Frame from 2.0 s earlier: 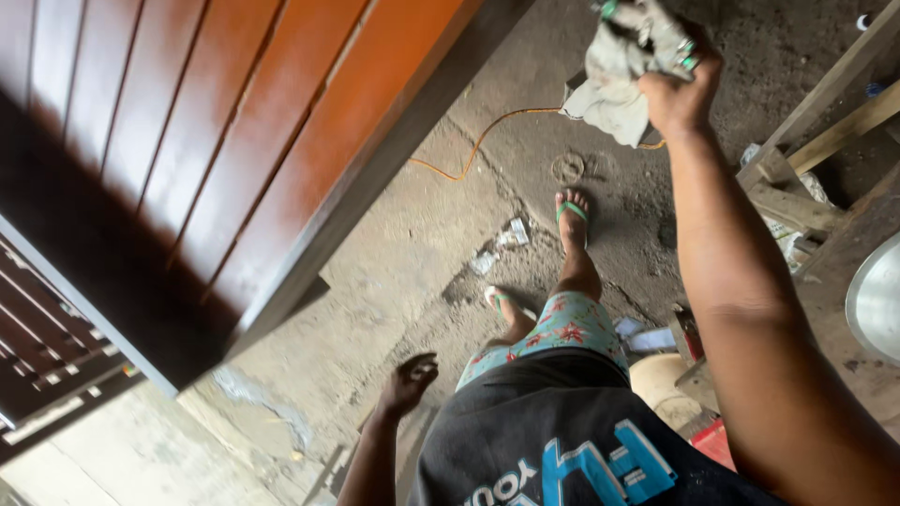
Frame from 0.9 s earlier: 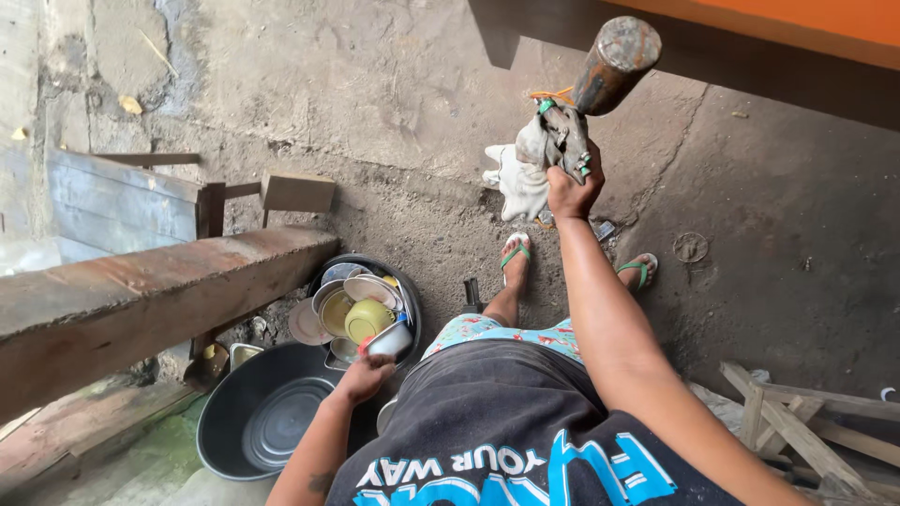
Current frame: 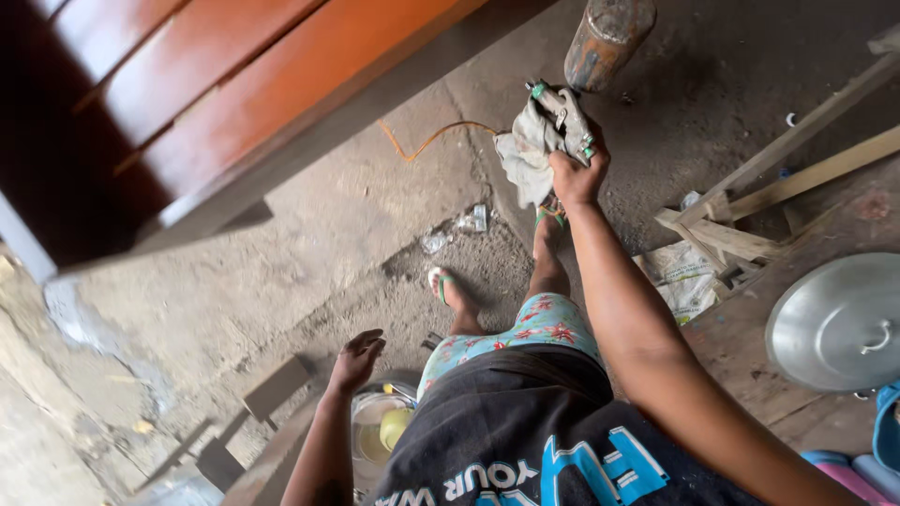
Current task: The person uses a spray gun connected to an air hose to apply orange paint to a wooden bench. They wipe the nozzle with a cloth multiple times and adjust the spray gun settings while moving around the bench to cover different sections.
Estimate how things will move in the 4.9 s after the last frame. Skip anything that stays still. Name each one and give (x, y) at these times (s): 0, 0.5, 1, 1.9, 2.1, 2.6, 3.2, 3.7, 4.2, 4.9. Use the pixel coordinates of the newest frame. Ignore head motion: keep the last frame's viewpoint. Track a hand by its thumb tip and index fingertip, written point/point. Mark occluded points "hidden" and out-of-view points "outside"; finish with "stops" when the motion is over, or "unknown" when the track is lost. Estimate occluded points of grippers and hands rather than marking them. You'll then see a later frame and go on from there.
metal spray gun with paint cup: (574, 104) outside outside (712, 38) (792, 22) (745, 12) outside outside outside outside
grey-white cloth rag: (532, 152) (655, 66) (747, 8) (597, 136) (651, 99) (629, 131) outside outside outside (482, 286)
orange air hose: (443, 131) (545, 50) (596, 16) (490, 98) (522, 79) (508, 96) outside outside outside (738, 50)
left hand: (381, 341)/(380, 332) (437, 305)/(434, 296) (448, 296)/(441, 288) (441, 276)/(440, 271) (442, 283)/(444, 278) (466, 207)/(470, 209) (625, 98)/(615, 110) outside outside (542, 252)/(535, 207)
right hand: (559, 149)/(570, 114) (738, 34)/outside outside (683, 93)/(696, 60) (737, 85)/(765, 53) (733, 92)/(734, 73) outside outside outside outside

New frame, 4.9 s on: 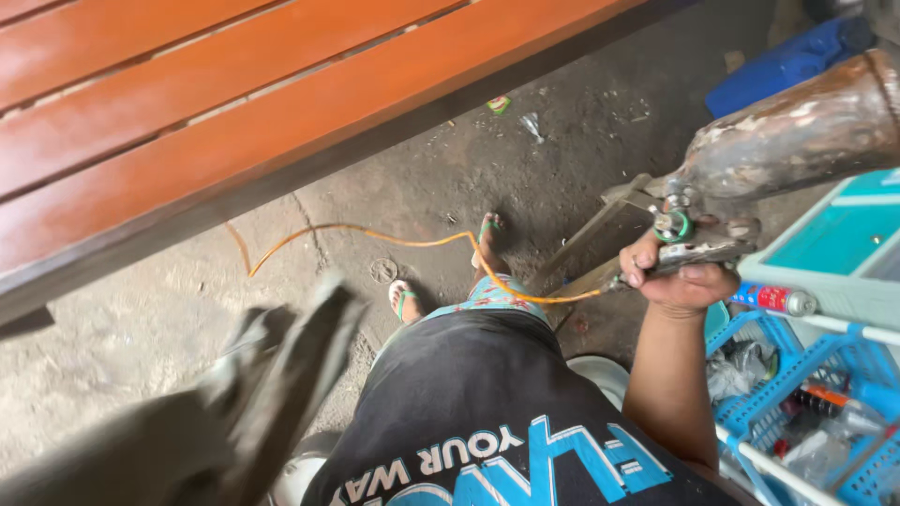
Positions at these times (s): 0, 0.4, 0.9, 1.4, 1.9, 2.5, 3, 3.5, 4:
metal spray gun with paint cup: (710, 218) (669, 200) (705, 156) (719, 123) (719, 196) (716, 320) (737, 266) (730, 228) (740, 238)
grey-white cloth rag: (246, 401) (230, 426) (303, 373) (321, 281) outside outside (776, 281) stops
orange air hose: (401, 242) (367, 242) (412, 206) (599, 160) (660, 233) (673, 255) hidden hidden hidden
left hand: (267, 378)/(275, 337) (207, 453)/(232, 422) (276, 396)/(277, 376) (384, 259)/(394, 247) outside outside (748, 207)/(721, 219) (729, 172)/(708, 184) (745, 183)/(716, 207)
right hand: (696, 274)/(676, 214) (669, 264)/(640, 204) (703, 223)/(668, 163) (730, 171)/(718, 118) (702, 244)/(717, 207) (677, 335)/(712, 317) (692, 277)/(725, 259) (687, 254)/(686, 248) (695, 260)/(687, 265)

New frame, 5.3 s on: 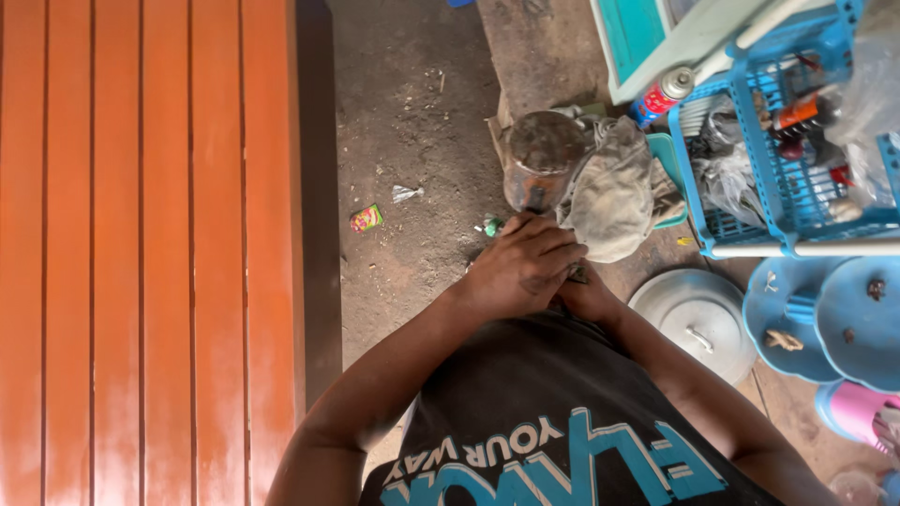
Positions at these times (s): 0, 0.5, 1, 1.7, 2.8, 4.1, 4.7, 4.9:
metal spray gun with paint cup: (537, 197) (533, 195) (544, 198) (570, 193) (561, 121) outside (415, 14) (384, 75)
orange air hose: hidden hidden hidden hidden (415, 415) (430, 261) (432, 273) (428, 318)
left hand: (568, 268)/(583, 250) (566, 270)/(570, 258) (564, 272)/(579, 256) (597, 285)/(633, 262) (445, 445)/(447, 450) (459, 353)/(457, 354) (471, 348)/(454, 346) (476, 374)/(456, 372)
right hand: (547, 279)/(541, 273) (557, 280)/(548, 265) (564, 282)/(557, 269) (578, 275)/(565, 249) (601, 207)/(576, 210) (431, 34)/(429, 37) (420, 39)/(416, 44) (413, 98)/(410, 106)

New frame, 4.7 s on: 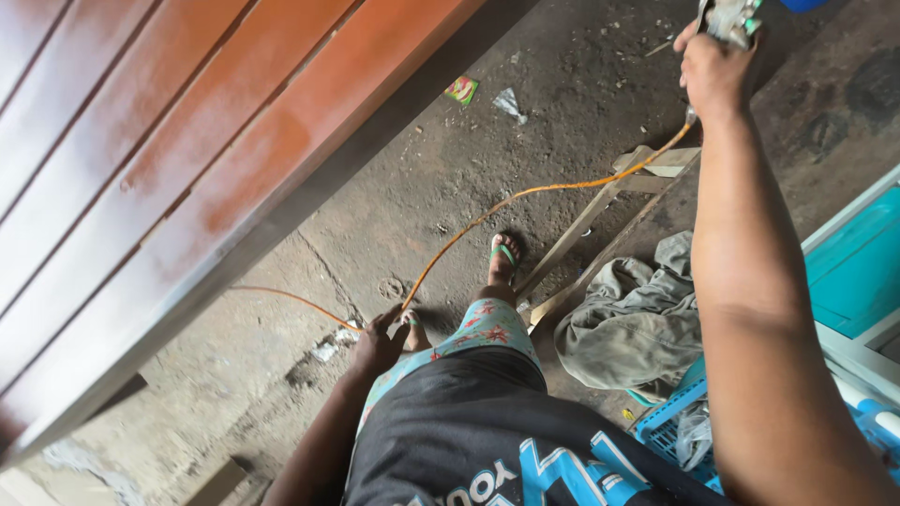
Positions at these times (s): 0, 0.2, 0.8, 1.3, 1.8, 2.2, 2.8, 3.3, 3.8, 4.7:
metal spray gun with paint cup: (728, 17) (620, 49) (318, 244) (258, 308) (408, 208) (570, 86) (510, 130) (463, 164) (314, 272) (162, 393)
orange air hose: (443, 253) (401, 279) (300, 385) (273, 429) (306, 382) (394, 295) (418, 254) (333, 343) (262, 443) outside
left hand: (407, 326)/(399, 305) (392, 339)/(382, 318) (329, 409)/(319, 391) (309, 450)/(300, 432) (316, 430)/(311, 407) (359, 362)/(372, 336) (391, 321)/(392, 282) (334, 364)/(335, 345) (277, 481)/(271, 453) outside
right hand: (697, 46)/(687, 47) (613, 103)/(601, 107) (348, 285)/(341, 287) (289, 339)/(284, 338) (414, 248)/(407, 245) (552, 113)/(581, 105) unknown

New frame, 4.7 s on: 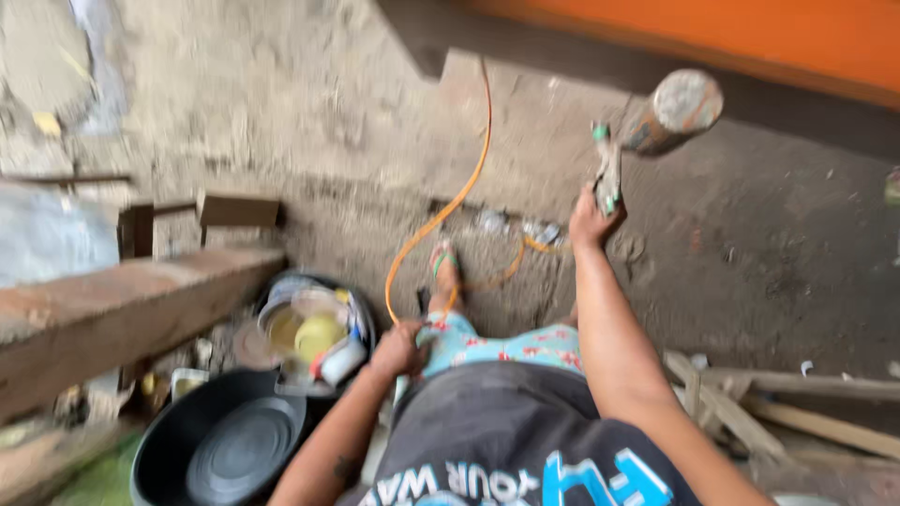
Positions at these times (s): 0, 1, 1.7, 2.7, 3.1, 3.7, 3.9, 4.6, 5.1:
metal spray gun with paint cup: (622, 148) (515, 110) (891, 234) (680, 125) (427, 73) (463, 129) (470, 136) (483, 119) (470, 140)
orange air hose: (398, 264) (321, 252) (486, 297) (379, 252) (242, 194) (287, 166) (312, 165) (332, 149) (334, 151)
left hand: (429, 345)/(430, 326) (360, 303)/(364, 286) (456, 310)/(462, 305) (373, 269)/(376, 256) (278, 252)/(284, 242) (302, 237)/(311, 217) (331, 224)/(340, 206) (351, 216)/(361, 197) (353, 214)/(363, 195)
right hand: (592, 186)/(591, 180) (497, 160)/(494, 152) (830, 258)/(839, 260) (643, 183)/(635, 176) (405, 140)/(395, 125) (430, 162)/(430, 159) (440, 164)/(437, 162) (462, 149)/(460, 134) (445, 172)/(447, 156)

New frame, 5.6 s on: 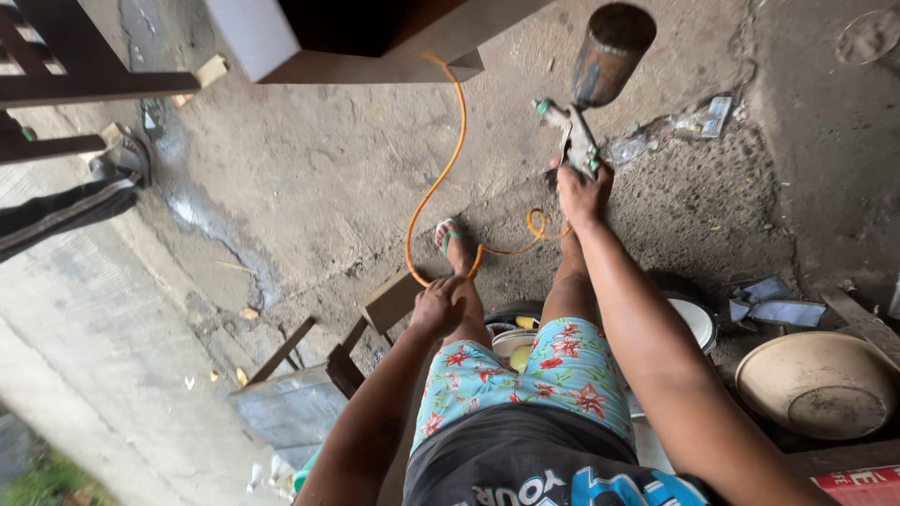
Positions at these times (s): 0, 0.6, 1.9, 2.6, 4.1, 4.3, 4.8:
metal spray gun with paint cup: (582, 119) (447, 331) (442, 228) (101, 304) (115, 173) (61, 213) hidden
orange air hose: (411, 253) (289, 251) (163, 185) outside outside outside outside
left hand: (462, 302)/(461, 278) (337, 281)/(336, 256) (209, 256)/(219, 236) (84, 123)/(101, 103) outside outside outside
right hand: (571, 167)/(562, 163) (402, 351)/(401, 344) (408, 238)/(421, 230) (130, 290)/(107, 281) (131, 163)/(127, 181) (86, 167)/(102, 193) outside

